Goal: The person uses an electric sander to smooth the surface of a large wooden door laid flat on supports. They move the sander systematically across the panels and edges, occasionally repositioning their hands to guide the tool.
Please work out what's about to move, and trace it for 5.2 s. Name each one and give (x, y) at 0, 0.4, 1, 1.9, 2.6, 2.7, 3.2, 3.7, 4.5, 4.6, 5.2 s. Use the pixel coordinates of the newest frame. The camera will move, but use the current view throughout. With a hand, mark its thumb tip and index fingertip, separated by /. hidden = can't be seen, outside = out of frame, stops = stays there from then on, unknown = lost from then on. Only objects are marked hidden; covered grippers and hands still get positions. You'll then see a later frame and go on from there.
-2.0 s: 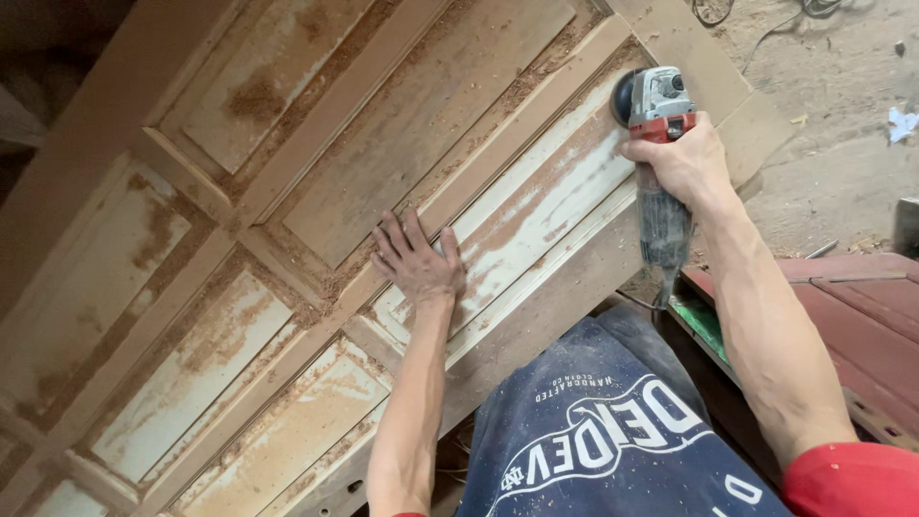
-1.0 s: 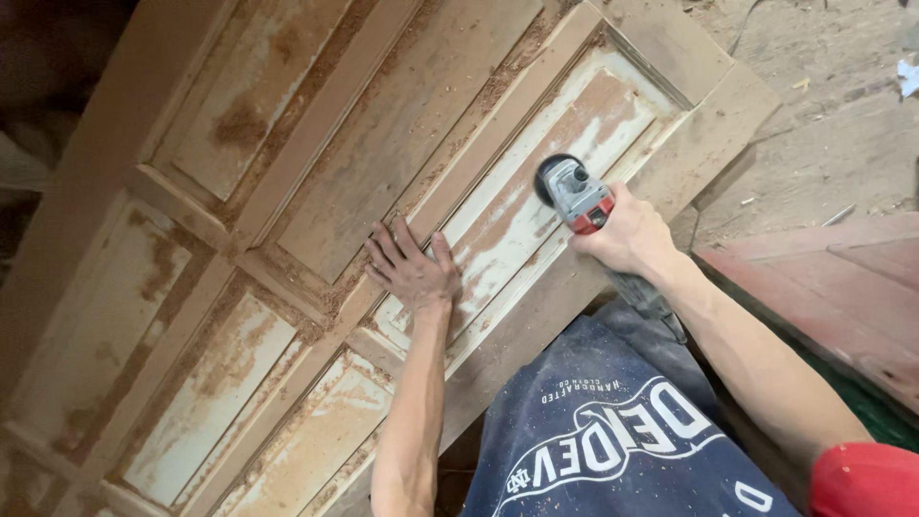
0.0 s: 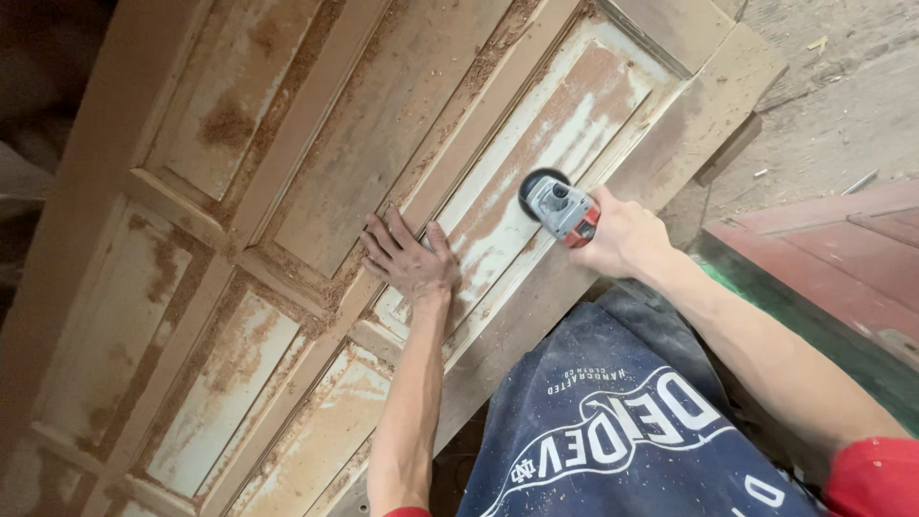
grey and red electric sander: (586, 236) (681, 169) (652, 184) (647, 159) (610, 168) (578, 205) (568, 193) (540, 234) (537, 239) (562, 222) (535, 256)
left hand: (432, 226)/(389, 209) (432, 227)/(388, 210) (430, 223)/(385, 206) (427, 213)/(381, 195) (424, 212)/(377, 193) (424, 210)/(379, 191) (406, 207)/(373, 188) (406, 206)/(381, 181) (394, 215)/(376, 189) stops
right hand: (577, 257)/(596, 197) (644, 176)/(684, 129) (616, 197)/(656, 143) (610, 177)/(640, 131) (570, 187)/(605, 135) (555, 214)/(588, 155) (535, 222)/(568, 172) (518, 254)/(540, 195) (516, 264)/(538, 201) (535, 241)/(562, 186) (518, 281)/(537, 220)

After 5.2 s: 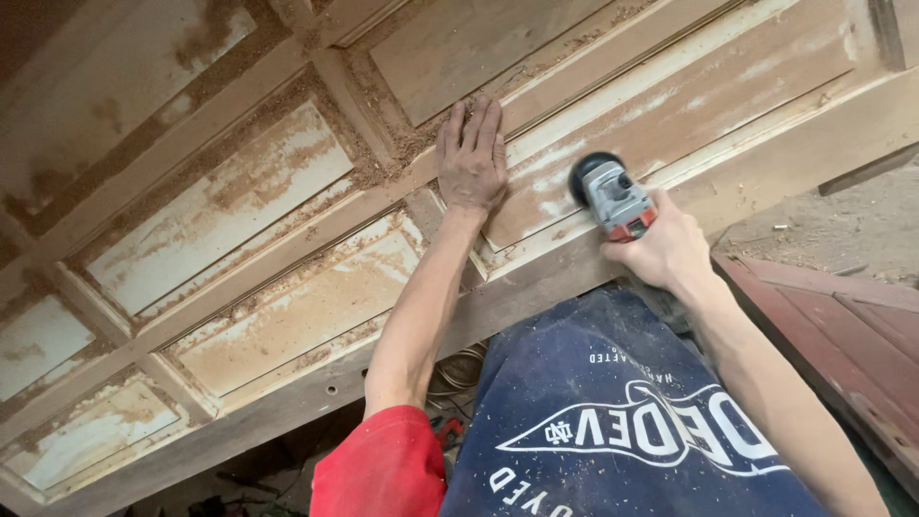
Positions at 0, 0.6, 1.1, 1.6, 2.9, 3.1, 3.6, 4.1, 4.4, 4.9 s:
grey and red electric sander: (633, 234) (698, 211) (627, 249) (560, 267) (605, 220) (569, 225) (536, 243) (626, 216) (660, 209) (856, 219)
left hand: (500, 135)/(495, 101) (501, 139)/(495, 104) (483, 137)/(488, 112) (474, 128)/(487, 112) (441, 129)/(443, 110) (436, 126)/(437, 109) (434, 126)/(439, 108) (432, 134)/(424, 116) (435, 174)/(409, 145) (506, 244)/(453, 206)
right hand: (608, 253)/(647, 200) (665, 219)/(702, 186) (599, 269)/(633, 218) (540, 291)/(572, 234) (574, 232)/(614, 189) (541, 242)/(576, 197) (514, 267)/(547, 207) (593, 234)/(634, 185) (625, 221)/(667, 175) (814, 215)/(839, 186)

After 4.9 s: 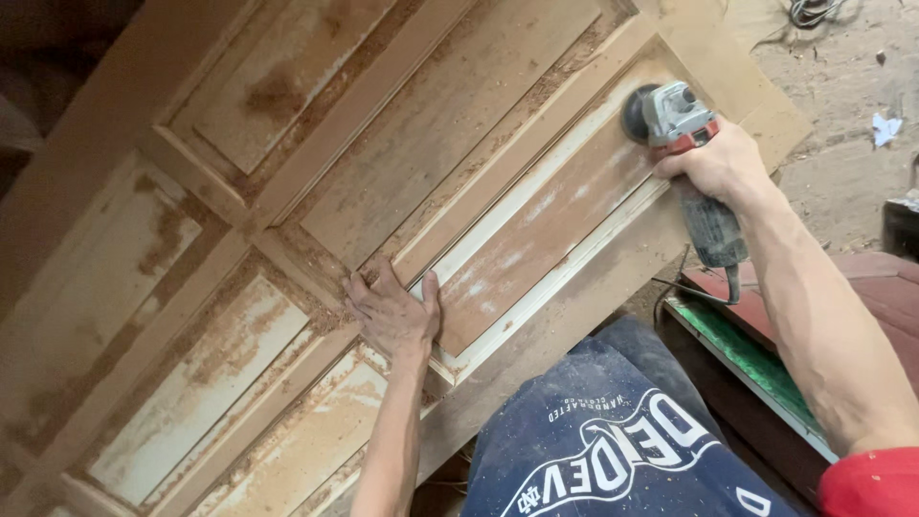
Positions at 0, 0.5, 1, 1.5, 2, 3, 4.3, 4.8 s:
grey and red electric sander: (694, 165) (586, 273) (678, 209) (665, 189) (673, 244) (563, 229) (423, 176) (442, 86)
left hand: (430, 275)/(378, 257) (453, 284)/(402, 267) (472, 287)/(422, 264) (474, 289)/(425, 268) (474, 290)/(427, 269) (447, 229)/(408, 203) (392, 214)/(349, 204) (398, 197)/(352, 187)
right hand: (657, 173)/(674, 143) (576, 295)/(593, 250) (648, 201)/(666, 192) (636, 185)/(663, 169) (644, 246)/(676, 222) (554, 254)/(577, 202) (397, 192)/(415, 140) (418, 93)/(423, 76)

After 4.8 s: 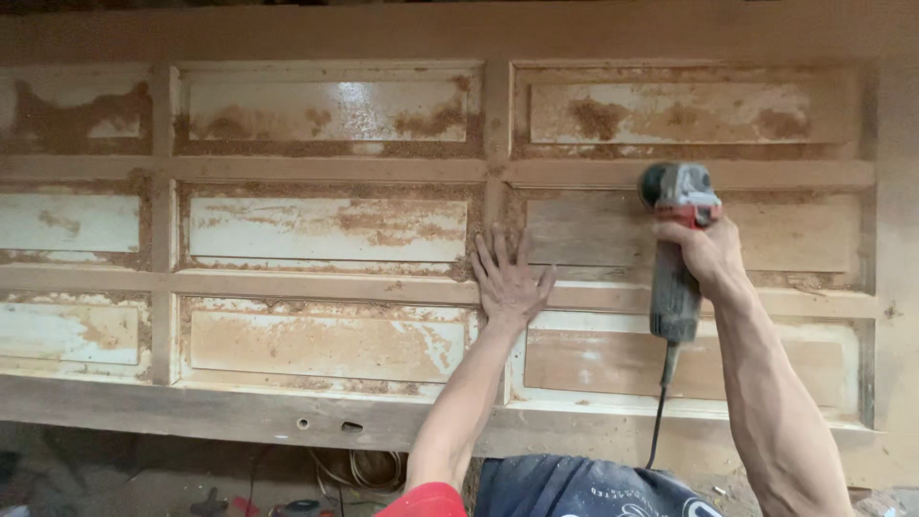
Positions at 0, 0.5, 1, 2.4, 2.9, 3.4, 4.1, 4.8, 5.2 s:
grey and red electric sander: (679, 244) (579, 165) (761, 173) (597, 154) (599, 155) (697, 153) (656, 129) (803, 129) (862, 131)
left hand: (554, 269)/(525, 230) (554, 262)/(525, 222) (554, 260)/(526, 228) (561, 261)/(534, 227) (559, 257)/(532, 222) (555, 250)/(532, 213) (566, 248)/(546, 208) (554, 241)/(549, 210) (559, 241)/(556, 210)
right hand: (660, 233)/(667, 223) (551, 158)/(584, 134) (737, 153)/(748, 143) (567, 152)/(579, 137) (574, 153)/(600, 133) (668, 148)/(682, 136) (629, 124)/(660, 104) (774, 117)/(797, 108) (834, 112)/(843, 102)

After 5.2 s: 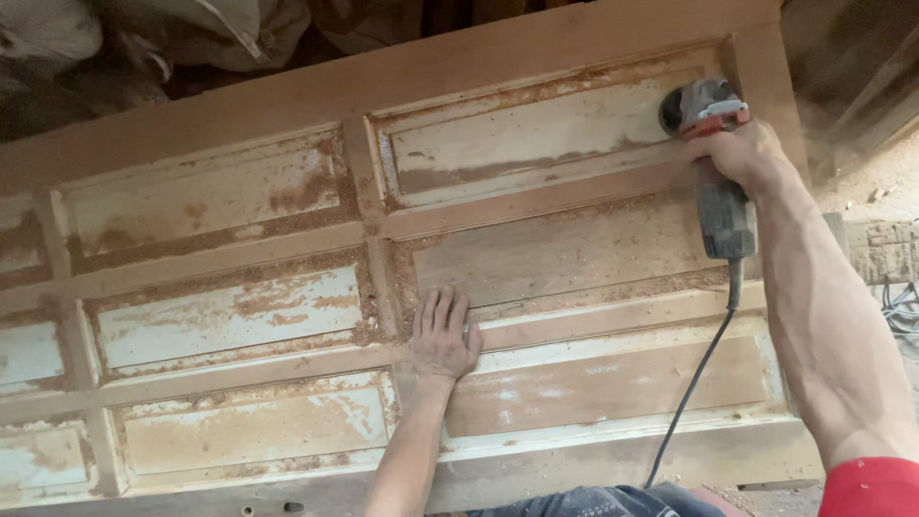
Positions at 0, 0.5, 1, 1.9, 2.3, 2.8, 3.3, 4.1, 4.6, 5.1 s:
grey and red electric sander: (718, 164) (527, 203) (585, 211) (569, 201) (485, 203) (670, 169) (565, 194) (467, 220) (428, 227) (555, 217)
left hand: (474, 323)/(463, 295) (492, 326)/(472, 283) (505, 307)/(478, 261) (500, 306)/(482, 267) (495, 303)/(478, 269) (493, 298)/(476, 264) (499, 303)/(483, 267) (500, 310)/(489, 275) (501, 313)/(487, 282) (490, 304)/(472, 270)
right hand: (686, 152)/(695, 139) (508, 205)/(539, 170) (565, 212)/(582, 190) (552, 197)/(578, 176) (467, 202)/(498, 177) (648, 159)/(661, 144) (560, 190)/(567, 177) (481, 217)/(486, 202) (441, 223)/(458, 208) (556, 193)/(554, 178)

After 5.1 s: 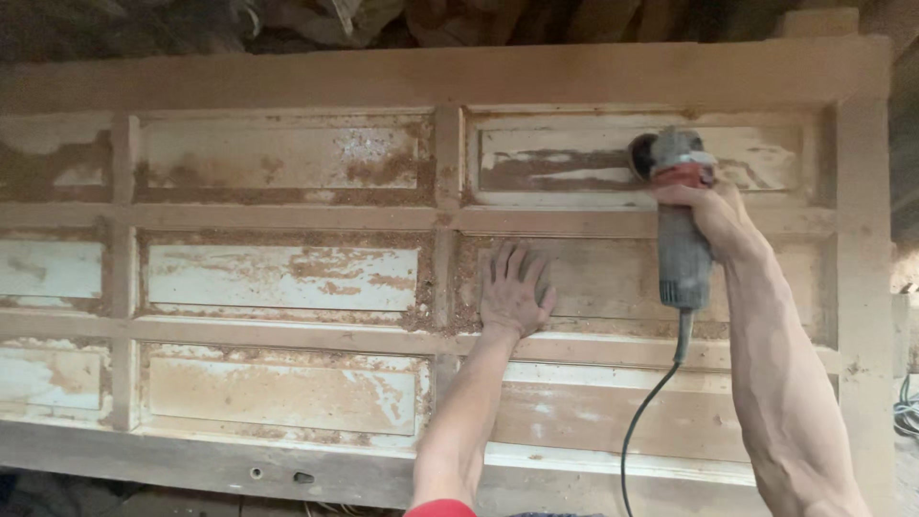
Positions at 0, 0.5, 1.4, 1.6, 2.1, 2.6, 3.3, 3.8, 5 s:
grey and red electric sander: (682, 213) (736, 326) (455, 354) (396, 332) (364, 353) (383, 369) (383, 369) (383, 369) (350, 398)
large panelled wooden door: (284, 279) (284, 279) (284, 279) (284, 279) (284, 279) (284, 279) (303, 319) (297, 330) (291, 336)
left hand: (552, 291)/(541, 253) (556, 293)/(539, 258) (460, 410)/(437, 390) (450, 412)/(428, 393) (443, 424)/(427, 407) (467, 432)/(460, 416) (578, 449)/(578, 426) (568, 489)/(567, 462) (427, 372)/(381, 379)
right hand: (662, 193)/(660, 177) (787, 285)/(720, 264) (469, 336)/(484, 282) (440, 332)/(430, 275) (421, 354)/(390, 323) (490, 331)/(504, 306) (794, 335)/(807, 354) (785, 378)/(799, 405) (553, 450)/(565, 439)

